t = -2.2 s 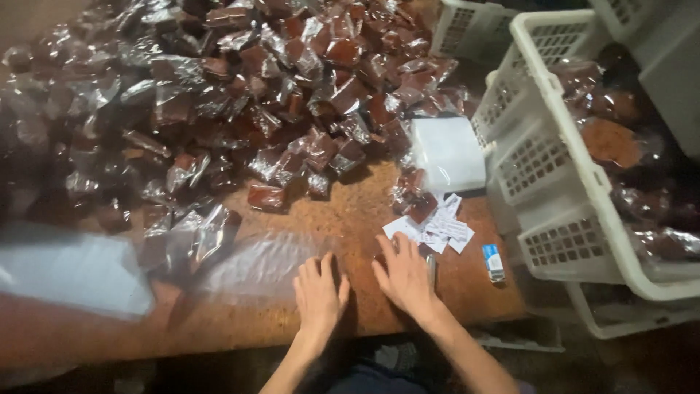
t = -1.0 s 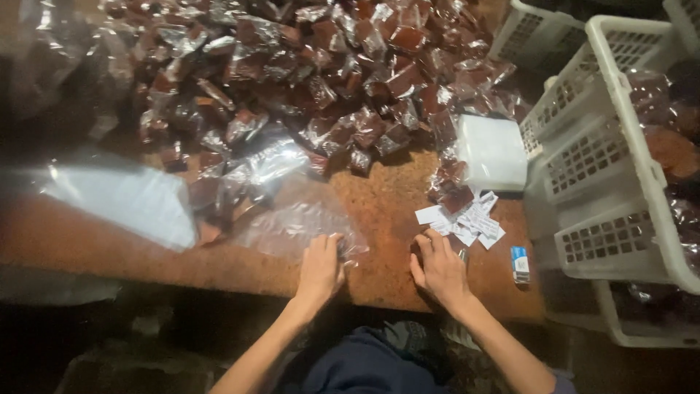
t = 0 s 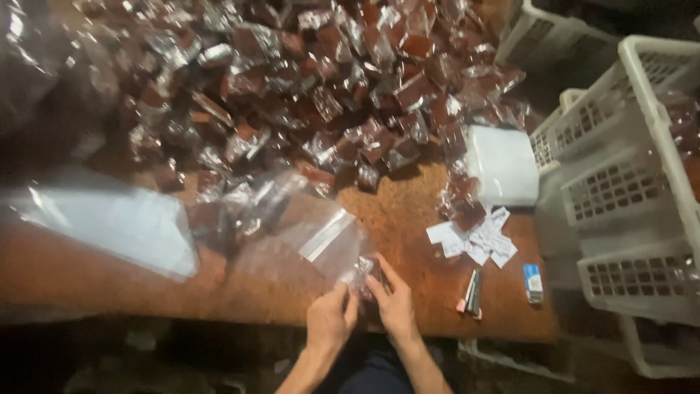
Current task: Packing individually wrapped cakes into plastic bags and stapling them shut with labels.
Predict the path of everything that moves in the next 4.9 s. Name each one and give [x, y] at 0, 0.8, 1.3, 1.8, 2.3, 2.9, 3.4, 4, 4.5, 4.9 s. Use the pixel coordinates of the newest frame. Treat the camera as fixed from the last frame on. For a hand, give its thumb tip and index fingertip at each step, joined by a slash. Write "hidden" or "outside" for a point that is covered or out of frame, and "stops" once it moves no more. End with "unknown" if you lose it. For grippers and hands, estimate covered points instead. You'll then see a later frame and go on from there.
clear plastic bag: [323, 230] [326, 225] [334, 225] [347, 215] [387, 246] stops
wrapped brown cake: [369, 276] [364, 261] [363, 261] [354, 245] [350, 252] stops
wrapped brown cake: hidden hidden hidden hidden hidden [434, 257] [431, 255] [419, 244] [370, 213] [419, 245]
wrapped brown cake: hidden hidden hidden hidden hidden hidden [402, 201] [408, 233] [419, 212] [425, 204]
left hand: [354, 296]/[349, 299] [362, 292]/[356, 301] [359, 277]/[349, 274] [349, 230]/[341, 211] [369, 160]/[360, 132] [385, 161]/[401, 131] [423, 209]/[425, 188] [429, 239]/[437, 224] [386, 216]/[370, 185] [404, 256]/[404, 230]
right hand: [368, 277]/[371, 255] [365, 277]/[365, 288] [359, 280]/[370, 265] [355, 282]/[353, 262] [413, 280]/[408, 273] [438, 249]/[446, 228] [448, 242]/[441, 230] [427, 268]/[427, 227] [428, 206]/[426, 189] [420, 254]/[419, 232]

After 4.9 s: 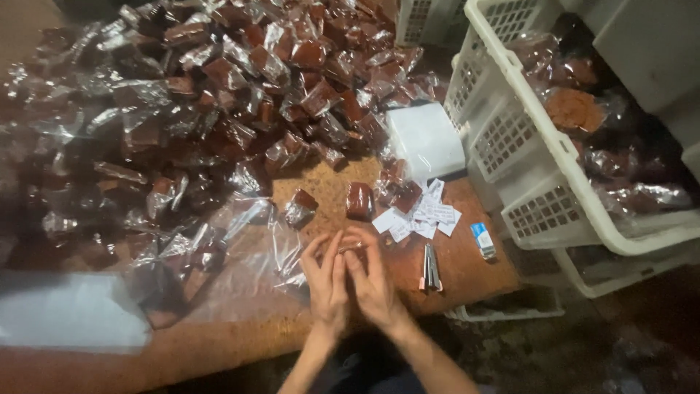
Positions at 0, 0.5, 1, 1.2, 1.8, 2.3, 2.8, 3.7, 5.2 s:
clear plastic bag: [279, 250] [283, 260] [290, 259] [298, 255] [301, 245] [302, 243] [292, 243] [279, 240] [279, 250]
wrapped brown cake: [290, 266] [290, 266] [300, 272] [302, 263] [307, 256] hidden hidden hidden hidden
wrapped brown cake: [348, 245] [351, 314] [336, 293] [338, 288] [339, 275] [337, 273] [329, 264] hidden hidden
wrapped brown cake: [300, 208] [300, 208] [300, 208] [300, 208] [300, 208] [300, 208] [300, 208] [300, 208] [360, 235]
left hand: [336, 261]/[335, 234] [324, 310]/[323, 287] [325, 318]/[321, 327] [322, 316]/[319, 328] [325, 301]/[321, 315] [334, 312]/[326, 321] [318, 243]/[302, 229] [303, 237]/[274, 217] [350, 241]/[354, 224]
right hand: [348, 255]/[345, 233] [357, 324]/[346, 305] [335, 293]/[341, 269] [339, 293]/[343, 269] [340, 288]/[357, 267] [345, 286]/[336, 289] [340, 290]/[347, 273] [318, 296]/[315, 266] [365, 243]/[362, 223]

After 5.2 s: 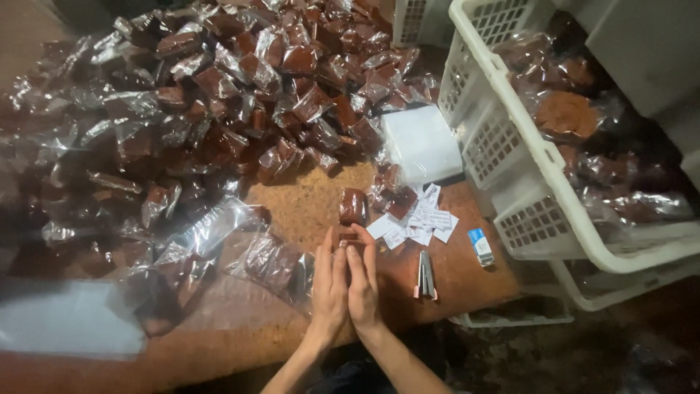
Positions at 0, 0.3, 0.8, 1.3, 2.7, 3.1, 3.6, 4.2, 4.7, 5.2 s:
clear plastic bag: [266, 257] [266, 257] [264, 252] [266, 254] [274, 249] [271, 254] [281, 256] [266, 246] stops
wrapped brown cake: [352, 207] [352, 207] [352, 207] [352, 207] [352, 207] [352, 207] [352, 207] [376, 244] [410, 245] [360, 275]
wrapped brown cake: [348, 241] [350, 268] [328, 296] [312, 283] [302, 272] hidden hidden hidden hidden hidden
left hand: [337, 247]/[343, 229] [334, 273]/[324, 244] [311, 293]/[308, 274] [305, 305]/[302, 321] [285, 236]/[262, 218] [303, 245]/[278, 220] [305, 126]/[288, 119] [389, 208]/[380, 213] [398, 197]/[393, 182] [353, 275]/[340, 247]
right hand: [352, 250]/[351, 228] [350, 265]/[353, 245] [326, 309]/[312, 287] [312, 289]/[318, 260] [296, 297]/[314, 277] [302, 303]/[306, 286] [316, 306]/[321, 293] [366, 240]/[384, 230] [409, 238]/[425, 223] [375, 274]/[381, 251]

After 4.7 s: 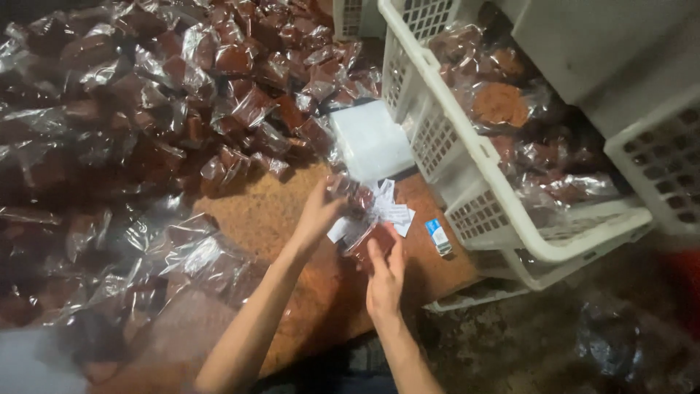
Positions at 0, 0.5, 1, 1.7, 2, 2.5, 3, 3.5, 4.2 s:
clear plastic bag: [219, 266] [219, 266] [224, 269] [226, 274] [234, 274] [223, 260] [239, 263] [240, 273] [256, 261]
wrapped brown cake: [372, 245] [323, 283] [288, 317] [284, 293] [284, 288] [273, 281] [279, 276] hidden hidden
wrapped brown cake: hidden hidden hidden hidden hidden hidden hidden [267, 164] [320, 194]
left hand: [354, 199]/[349, 183] [314, 286]/[299, 258] [268, 320]/[264, 306] [283, 321]/[281, 338] [275, 317]/[276, 332] [294, 320]/[291, 328] [229, 292]/[232, 240] [270, 266]/[272, 201] [323, 217]/[312, 187]
right hand: [368, 239]/[384, 222] [338, 281]/[342, 255] [280, 326]/[270, 300] [285, 286]/[291, 268] [283, 299]/[299, 271] [278, 297]/[273, 295] [292, 304]/[303, 285] [305, 298]/[300, 286] [348, 243]/[341, 241]

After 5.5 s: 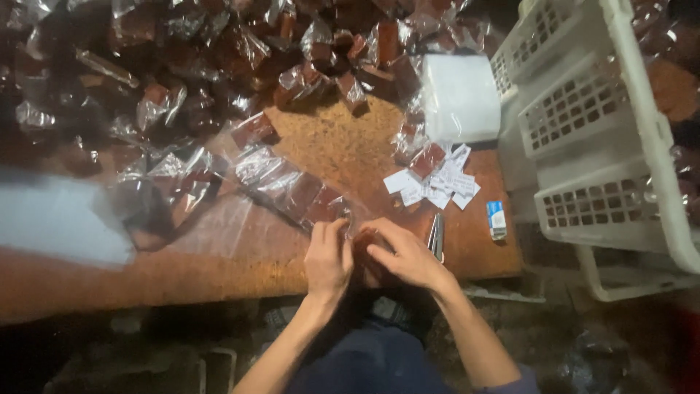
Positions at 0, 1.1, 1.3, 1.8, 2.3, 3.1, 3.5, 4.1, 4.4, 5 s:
clear plastic bag: [290, 186] [303, 190] [302, 190] [291, 180] [281, 195] [298, 201] [303, 205] [292, 204] [285, 205] [338, 191]
wrapped brown cake: [370, 250] [350, 225] [346, 220] [335, 212] [321, 217] [334, 214] [332, 215] [333, 218] hidden hidden
left hand: [344, 236]/[348, 221] [336, 246]/[330, 258] [340, 245]/[335, 259] [349, 251]/[341, 262] [355, 273]/[345, 276] [283, 229]/[298, 173] [320, 248]/[335, 185] [324, 251]/[340, 183] [338, 222]/[341, 197] [313, 167]/[303, 154]
right hand: [366, 247]/[358, 227] [348, 232]/[368, 207] [341, 233]/[366, 215] [347, 229]/[338, 218] [327, 241]/[329, 226] [349, 241]/[348, 216] [346, 240]/[344, 213] [352, 223]/[342, 218] [337, 202]/[336, 213] [412, 202]/[432, 131]

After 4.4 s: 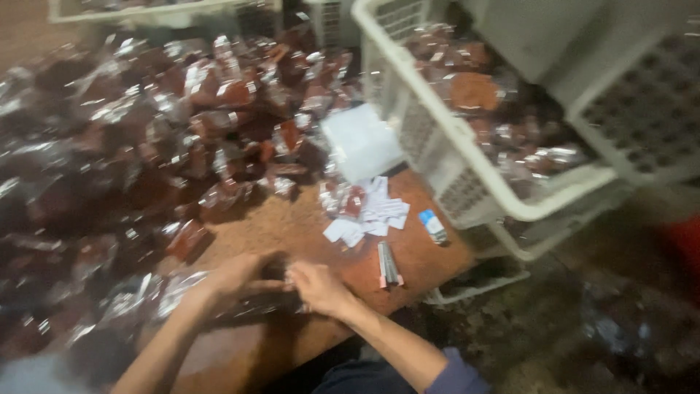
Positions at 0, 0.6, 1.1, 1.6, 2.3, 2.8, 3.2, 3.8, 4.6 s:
clear plastic bag: [241, 295] [270, 267] [300, 278] [287, 281] [289, 291] [274, 270] [276, 275] [273, 266] [316, 259]
left hand: [291, 291]/[289, 266] [240, 256]/[229, 248] [276, 270]/[290, 272] [280, 294]/[303, 284] [298, 294]/[298, 272] [272, 277]/[256, 250] [277, 290]/[273, 280] [287, 274]/[279, 247] [313, 259]/[312, 257]
right hand: [289, 272]/[293, 282] [306, 257]/[308, 194] [314, 254]/[313, 254] [310, 285]/[293, 276] [294, 276]/[298, 277] [278, 276]/[282, 241] [273, 273]/[287, 282] [283, 262]/[287, 262] [375, 254]/[380, 252]

